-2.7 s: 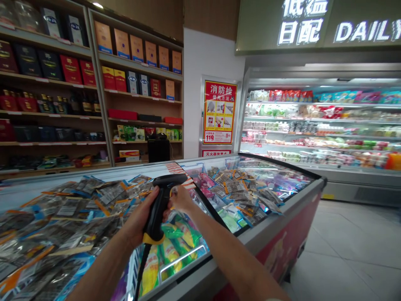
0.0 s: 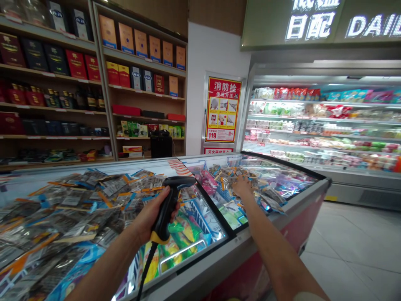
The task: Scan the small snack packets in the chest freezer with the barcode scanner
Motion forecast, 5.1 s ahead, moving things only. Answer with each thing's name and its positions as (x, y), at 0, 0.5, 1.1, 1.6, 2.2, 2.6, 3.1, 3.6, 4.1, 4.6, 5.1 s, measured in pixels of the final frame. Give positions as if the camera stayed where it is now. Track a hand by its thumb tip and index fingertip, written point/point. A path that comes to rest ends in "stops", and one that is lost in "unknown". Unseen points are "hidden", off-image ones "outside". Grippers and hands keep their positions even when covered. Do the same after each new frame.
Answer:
black and yellow barcode scanner: (168, 206) (170, 205) (177, 197) (172, 198) (172, 196) (168, 194) (173, 199) (172, 199) (171, 198) (172, 201) (166, 195)
small orange-edged snack packet: hidden (223, 180) (210, 174) (206, 178) (205, 178) (185, 187) hidden hidden hidden hidden hidden
small orange-edged snack packet: hidden hidden hidden hidden hidden hidden (231, 189) (219, 178) (207, 176) (214, 172) (183, 185)
left hand: (171, 189)/(178, 199) (172, 190)/(179, 201) (179, 180)/(187, 189) (175, 182)/(182, 190) (173, 181)/(182, 189) (169, 179)/(177, 188) (175, 183)/(182, 193) (174, 183)/(181, 192) (173, 181)/(180, 190) (175, 183)/(182, 192) (167, 179)/(175, 188)
right hand: (235, 183)/(239, 175) (227, 187)/(224, 176) (212, 175)/(211, 173) (208, 176)/(208, 175) (208, 178)/(207, 174) (189, 186)/(190, 180) (233, 192)/(232, 189) (221, 181)/(221, 177) (213, 172)/(213, 174) (216, 173)/(217, 174) (188, 183)/(187, 178)

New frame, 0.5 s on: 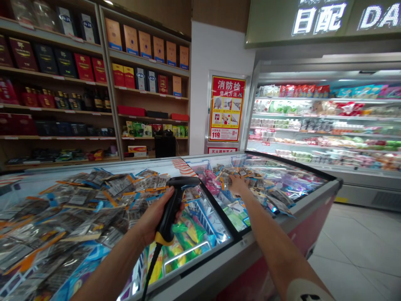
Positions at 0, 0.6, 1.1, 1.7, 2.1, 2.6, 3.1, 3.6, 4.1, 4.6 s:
black and yellow barcode scanner: (173, 206) (181, 198) (175, 199) (175, 196) (171, 194) (176, 199) (175, 200) (174, 199) (175, 201) (169, 195)
small orange-edged snack packet: (227, 180) (213, 174) (209, 178) (209, 178) (188, 187) hidden hidden hidden hidden hidden
small orange-edged snack packet: hidden hidden hidden hidden hidden (235, 189) (222, 178) (210, 176) (217, 172) (187, 185)
left hand: (175, 190)/(182, 201) (182, 180)/(191, 189) (178, 182)/(186, 190) (176, 181)/(185, 189) (172, 179)/(180, 189) (178, 183)/(185, 193) (177, 183)/(184, 193) (176, 181)/(183, 190) (178, 183)/(185, 192) (170, 179)/(178, 188)
right hand: (230, 187)/(228, 176) (216, 175)/(215, 173) (212, 176)/(211, 175) (212, 178)/(210, 174) (193, 186)/(193, 180) (237, 193)/(236, 189) (225, 181)/(225, 177) (216, 172)/(216, 174) (220, 173)/(221, 174) (191, 183)/(190, 178)

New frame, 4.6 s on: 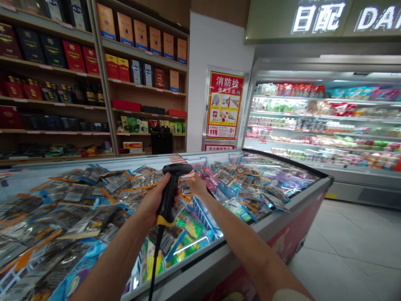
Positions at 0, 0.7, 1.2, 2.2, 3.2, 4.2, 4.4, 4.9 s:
small clear snack packet: hidden (226, 178) (214, 170) (195, 176) hidden hidden hidden hidden
small blue-edged snack packet: hidden hidden hidden hidden (228, 185) (209, 170) (206, 177) (214, 173)
right hand: (190, 180)/(189, 175) (225, 182)/(228, 177) (217, 174)/(219, 172) (193, 177)/(192, 175) (226, 190)/(236, 183) (212, 172)/(210, 170) (210, 174)/(210, 174) (219, 173)/(221, 172)

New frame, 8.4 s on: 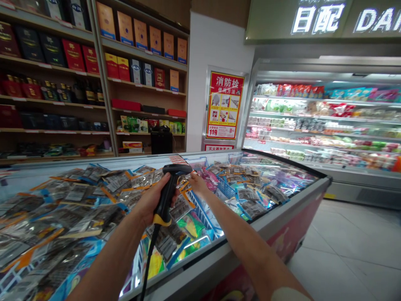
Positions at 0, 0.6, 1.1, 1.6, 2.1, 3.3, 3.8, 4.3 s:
black and yellow barcode scanner: (168, 192) (175, 198) (175, 198) (175, 198) (176, 198) (173, 196) (173, 198) (177, 204)
small blue-edged snack packet: hidden (242, 193) (215, 173) (213, 176) (213, 176) (207, 180) (209, 179) (211, 177)
left hand: (171, 176)/(177, 187) (180, 182)/(184, 194) (179, 180)/(183, 192) (181, 181)/(185, 191) (181, 180)/(186, 192) (176, 179)/(182, 191) (178, 180)/(182, 191) (184, 185)/(190, 198)

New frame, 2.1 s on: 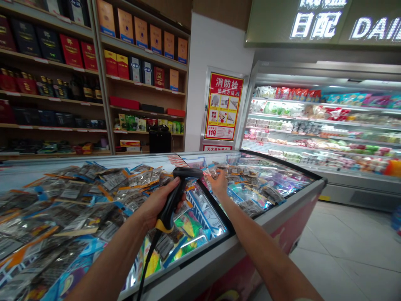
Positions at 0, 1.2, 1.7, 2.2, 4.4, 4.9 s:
black and yellow barcode scanner: (174, 196) (171, 195) (171, 196) (175, 203) hidden (131, 215)
right hand: (208, 175)/(216, 171) (209, 183)/(205, 172) unknown

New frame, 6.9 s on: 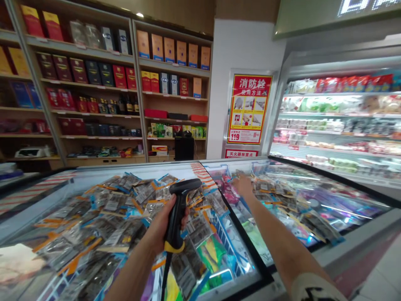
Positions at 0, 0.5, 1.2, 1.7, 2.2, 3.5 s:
black and yellow barcode scanner: (178, 213) (174, 216) (178, 230) (194, 225) (189, 221) (199, 220)
small blue-edged snack packet: (239, 178) (242, 183) (224, 189) (225, 191) (214, 193) hidden
left hand: (178, 196)/(187, 204) (172, 197)/(184, 204) (178, 205)/(189, 219) (195, 200)/(204, 215) (188, 199)/(199, 212) (198, 199)/(207, 210)
right hand: (235, 180)/(237, 178) (234, 189)/(238, 188) (220, 196)/(225, 191) (219, 196)/(224, 193) (212, 198)/(216, 188) (251, 193)/(250, 196)

